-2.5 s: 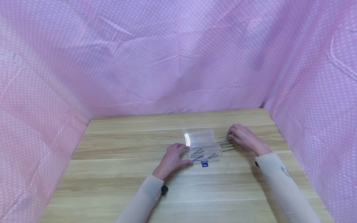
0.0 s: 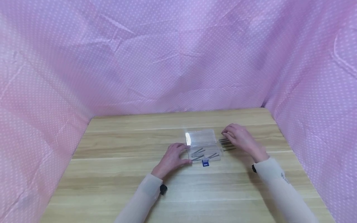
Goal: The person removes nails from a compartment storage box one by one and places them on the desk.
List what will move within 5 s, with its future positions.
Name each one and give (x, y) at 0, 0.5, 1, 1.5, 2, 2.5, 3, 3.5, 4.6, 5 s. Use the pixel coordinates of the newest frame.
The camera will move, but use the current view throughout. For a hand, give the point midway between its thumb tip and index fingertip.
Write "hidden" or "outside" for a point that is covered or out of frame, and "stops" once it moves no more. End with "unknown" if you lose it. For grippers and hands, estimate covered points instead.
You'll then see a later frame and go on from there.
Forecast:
right hand: (223, 135) (210, 145) (200, 154) (195, 157) (193, 160) (194, 161) (193, 162) (193, 162) (192, 158) (193, 155)

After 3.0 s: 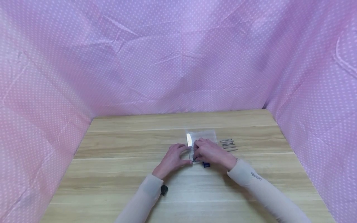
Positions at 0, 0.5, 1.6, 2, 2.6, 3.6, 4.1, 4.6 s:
dark metal nail: hidden hidden (197, 156) (198, 153) (203, 149) (219, 146) (225, 145) (230, 145)
right hand: (194, 162) (194, 163) (193, 159) (195, 155) (201, 153) (216, 148) (223, 148) (229, 147)

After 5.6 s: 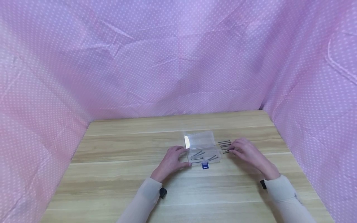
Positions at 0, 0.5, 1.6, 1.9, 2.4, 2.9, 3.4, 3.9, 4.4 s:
right hand: (230, 152) (230, 155) (227, 155) (227, 155) (227, 155) (227, 155) (225, 152) (219, 150) (211, 151)

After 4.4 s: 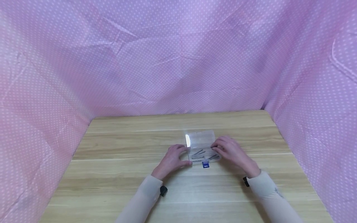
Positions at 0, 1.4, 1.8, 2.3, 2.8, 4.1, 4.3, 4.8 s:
right hand: (212, 150) (196, 152) (195, 154) stops

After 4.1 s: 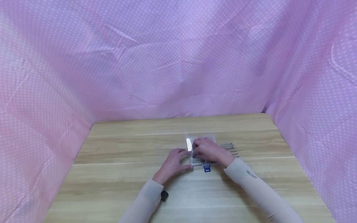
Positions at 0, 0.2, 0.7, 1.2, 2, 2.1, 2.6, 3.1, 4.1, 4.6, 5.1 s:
dark metal nail: (197, 156) (197, 156) (199, 156) (200, 156) (200, 156) (200, 156) (199, 154) (200, 151) (209, 149) (216, 149) (222, 150)
right hand: (193, 159) (193, 159) (196, 159) (198, 157) (197, 157) (197, 157) (196, 156) (198, 154) (206, 152) (213, 151) (220, 152)

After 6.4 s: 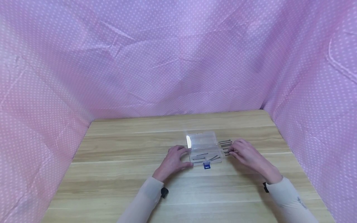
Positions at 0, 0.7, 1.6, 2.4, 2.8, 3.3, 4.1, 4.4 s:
right hand: (230, 154) (232, 156) (231, 158) (230, 159) (231, 159) (231, 154) (218, 152) (212, 152)

